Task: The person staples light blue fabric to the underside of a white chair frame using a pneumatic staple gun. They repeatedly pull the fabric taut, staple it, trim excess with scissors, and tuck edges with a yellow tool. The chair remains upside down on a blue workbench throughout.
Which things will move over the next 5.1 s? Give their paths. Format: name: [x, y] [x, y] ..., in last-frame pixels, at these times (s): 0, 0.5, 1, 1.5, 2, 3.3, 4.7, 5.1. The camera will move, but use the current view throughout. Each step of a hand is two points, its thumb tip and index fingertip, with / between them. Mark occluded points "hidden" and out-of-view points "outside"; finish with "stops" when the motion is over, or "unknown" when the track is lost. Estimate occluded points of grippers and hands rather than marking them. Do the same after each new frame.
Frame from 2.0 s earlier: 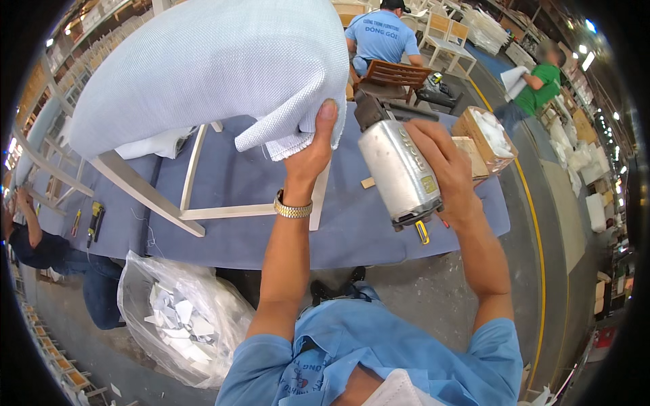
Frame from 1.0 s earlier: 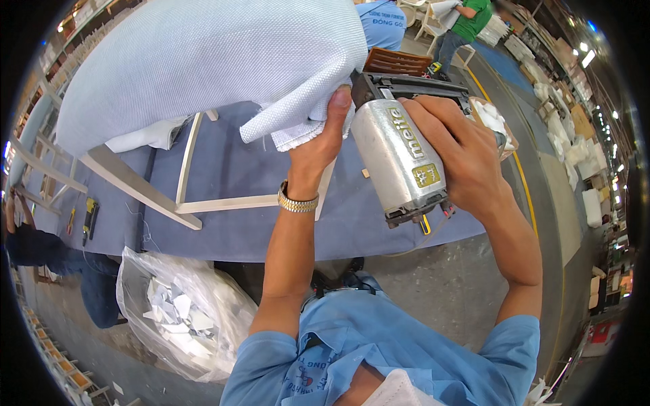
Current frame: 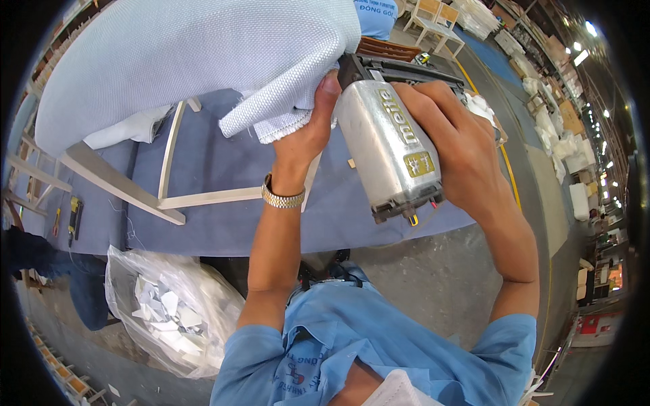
silver pneumatic staple gun: [392, 134] [392, 138] [381, 141] [385, 150] [375, 144] [371, 194] [360, 200] [354, 200]
light blue seat fabric: [208, 56] [203, 58] [211, 63] [212, 73] [221, 69] [242, 14] [217, 82] [221, 70]
left hand: [338, 83]/[331, 69] [340, 80]/[333, 66] [340, 82]/[336, 69] [343, 87]/[337, 73] [341, 90]/[335, 72] [286, 96]/[236, 85] [266, 95]/[220, 104] [261, 97]/[224, 106]
right hand: [408, 139]/[395, 92] [408, 141]/[395, 94] [404, 139]/[392, 95] [410, 144]/[397, 102] [402, 142]/[385, 101] [324, 99]/[298, 102] [355, 205]/[352, 192] [359, 213]/[350, 189]

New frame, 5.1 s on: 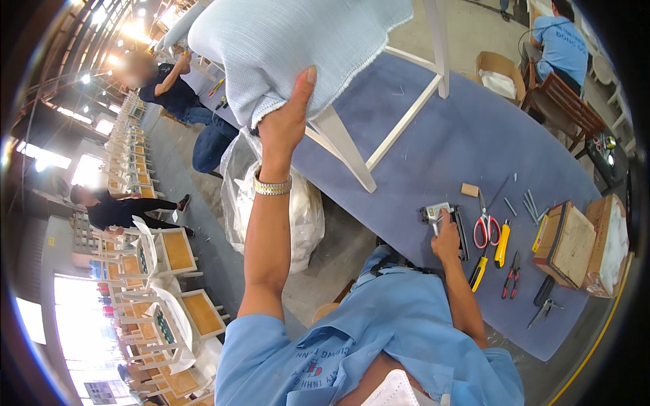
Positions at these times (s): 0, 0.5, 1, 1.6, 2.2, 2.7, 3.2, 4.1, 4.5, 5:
silver pneumatic staple gun: [444, 222] [382, 92] [359, 92] [354, 95] [346, 105] [335, 117] [331, 116] [438, 238] stops
red and white scissors: [485, 223] [485, 223] [485, 223] [485, 223] [485, 223] [485, 223] [485, 223] [484, 221] [484, 222] [503, 209]
light blue seat fabric: [295, 49] [292, 29] [299, 36] [298, 21] [298, 27] [297, 33] [299, 25] [288, 42] [295, 45] [300, 37]
left hand: [314, 76]/[304, 73] [310, 82]/[301, 76] [298, 89]/[287, 80] [282, 96]/[278, 84] [276, 99]/[280, 81] [268, 104]/[285, 91] [274, 93]/[288, 79] [275, 98]/[269, 98] [306, 93]/[290, 88] [303, 98]/[283, 89]
right hand: [437, 236]/[445, 210] [372, 128]/[372, 107] [352, 125]/[351, 108] [346, 127]/[347, 113] [338, 137]/[341, 122] [332, 153]/[333, 123] [328, 147]/[332, 116] [476, 246]/[486, 234] [484, 237]/[489, 223] [501, 218]/[509, 199]

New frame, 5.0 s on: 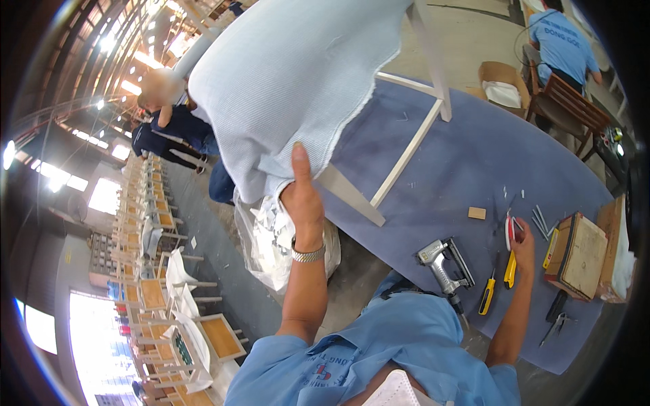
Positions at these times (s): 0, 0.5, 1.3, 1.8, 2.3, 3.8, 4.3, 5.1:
red and white scissors: [511, 228] [422, 191] [353, 182] [352, 183] [395, 203] [475, 233] stops
light blue seat fabric: [289, 86] [292, 79] [286, 88] [286, 89] [287, 81] [306, 53] [298, 55] [310, 92]
left hand: [296, 149]/[281, 137] [298, 138]/[290, 133] [304, 148]/[290, 141] [305, 148]/[292, 141] [287, 178]/[293, 158] [351, 111]/[389, 104] [343, 114]/[384, 112] [308, 96]/[334, 95]
right hand: [510, 238]/[517, 218] [404, 210]/[410, 168] [335, 197]/[338, 170] [334, 195]/[340, 165] [387, 214]/[394, 191] outside outside [443, 259]/[444, 257]

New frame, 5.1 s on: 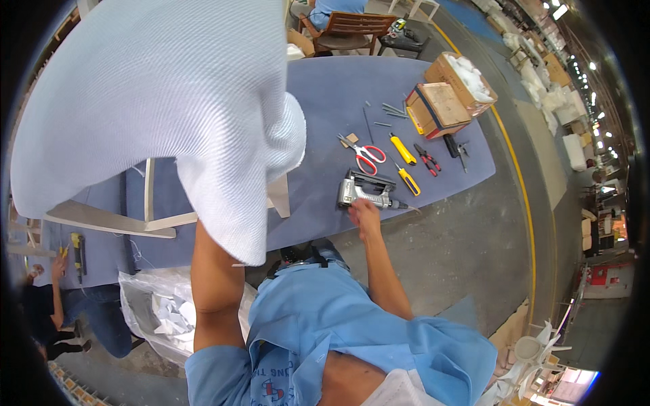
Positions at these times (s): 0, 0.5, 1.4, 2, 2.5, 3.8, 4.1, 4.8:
silver pneumatic staple gun: [368, 193] [368, 180] [316, 120] [307, 108] [301, 115] [350, 102] [373, 169] [346, 178]
light blue seat fabric: [178, 96] [150, 99] [124, 113] [122, 127] [116, 136] [142, 104] [148, 74] [128, 144]
left hand: [184, 98]/[204, 90] [179, 111]/[196, 113] [172, 103]/[203, 93] [167, 116]/[194, 102] [163, 115]/[189, 98] [170, 163]/[176, 142] [238, 159]/[228, 146] [231, 213]/[218, 193]
right hand: [359, 187]/[355, 187] [363, 175]/[360, 183] [298, 143]/[286, 123] [288, 131]/[275, 106] [284, 139]/[270, 112] [318, 133]/[310, 114] [362, 164]/[356, 161] [348, 190]/[345, 187]

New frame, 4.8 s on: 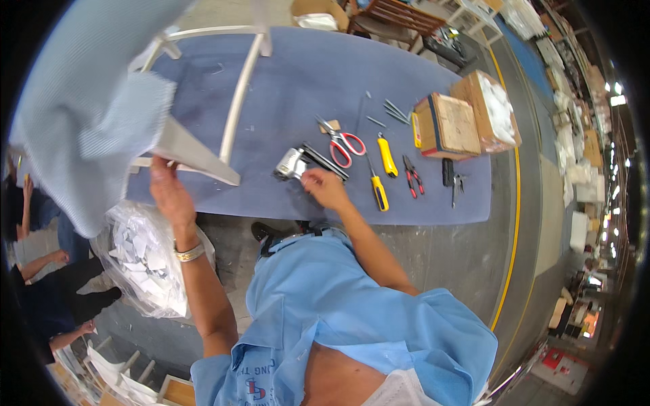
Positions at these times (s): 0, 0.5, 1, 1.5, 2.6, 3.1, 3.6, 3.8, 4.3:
yellow utility knife: [387, 155] [384, 153] [375, 55] [150, 42] [136, 53] [153, 32] [160, 24] outside [389, 129]
light blue seat fabric: [86, 91] [112, 62] [101, 33] [100, 30] [92, 34] [88, 38] [88, 37] [95, 44] [100, 120]
left hand: [154, 171]/[159, 147] [125, 185]/[129, 139] [124, 105]/[107, 109] [129, 108]/[122, 96] [136, 111]/[126, 100] [136, 109]/[120, 99] [132, 117]/[119, 105] [134, 114]/[124, 102] [167, 208]/[162, 189]
right hand: [307, 180]/[308, 176] [383, 158]/[387, 149] [379, 63]/[357, 36] [237, 3]/[168, 13] [195, 12]/[145, 35] outside/[153, 26] outside/[159, 26] outside [395, 139]/[393, 125]

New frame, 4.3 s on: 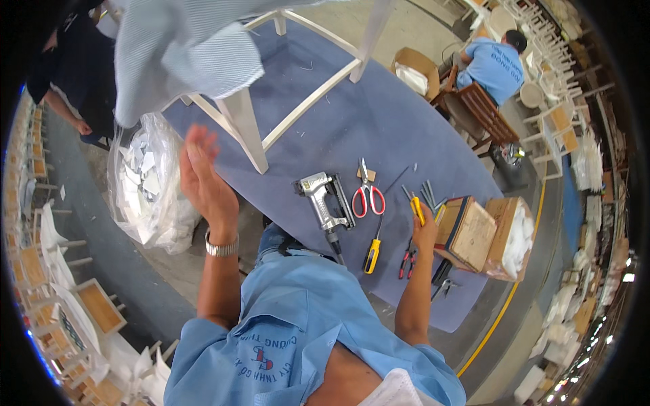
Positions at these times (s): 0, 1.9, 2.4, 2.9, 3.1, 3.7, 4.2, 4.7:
red and white scissors: [367, 193] [298, 79] [286, 116] [243, 117] [231, 127] stops
yellow utility knife: [416, 208] [423, 240] stops
light blue seat fabric: [193, 36] outside outside outside stops
left hand: [194, 146]/[201, 127] [183, 79]/[195, 87] [156, 76]/[164, 81] [180, 86]/[155, 135] [181, 85]/[153, 140] [180, 96]/[157, 142] [180, 97]/[169, 119] [160, 115]/[158, 110]
right hand: [417, 219]/[422, 206] [285, 98]/[300, 106] [281, 133]/[267, 128] [225, 129]/[231, 134] [214, 138]/[218, 137] [205, 139]/[219, 136] [217, 129]/[218, 133] [210, 141]/[216, 129]

